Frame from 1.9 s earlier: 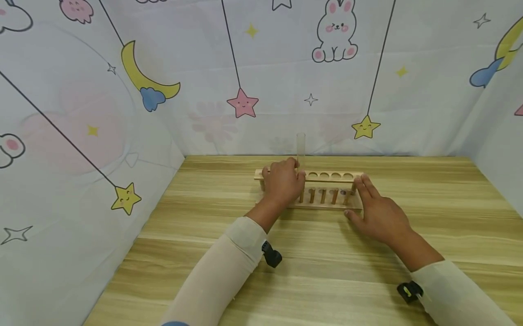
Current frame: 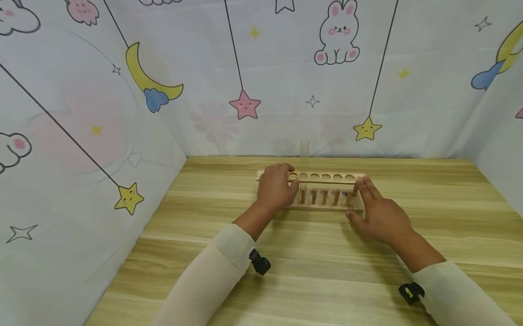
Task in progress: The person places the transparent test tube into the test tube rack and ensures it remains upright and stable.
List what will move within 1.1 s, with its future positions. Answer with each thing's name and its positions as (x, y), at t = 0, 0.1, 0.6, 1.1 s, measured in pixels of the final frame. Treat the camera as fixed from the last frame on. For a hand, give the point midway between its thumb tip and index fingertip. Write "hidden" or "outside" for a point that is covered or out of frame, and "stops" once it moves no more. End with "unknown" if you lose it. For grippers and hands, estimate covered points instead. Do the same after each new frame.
left hand: (291, 174) (289, 175) (273, 178) (258, 182)

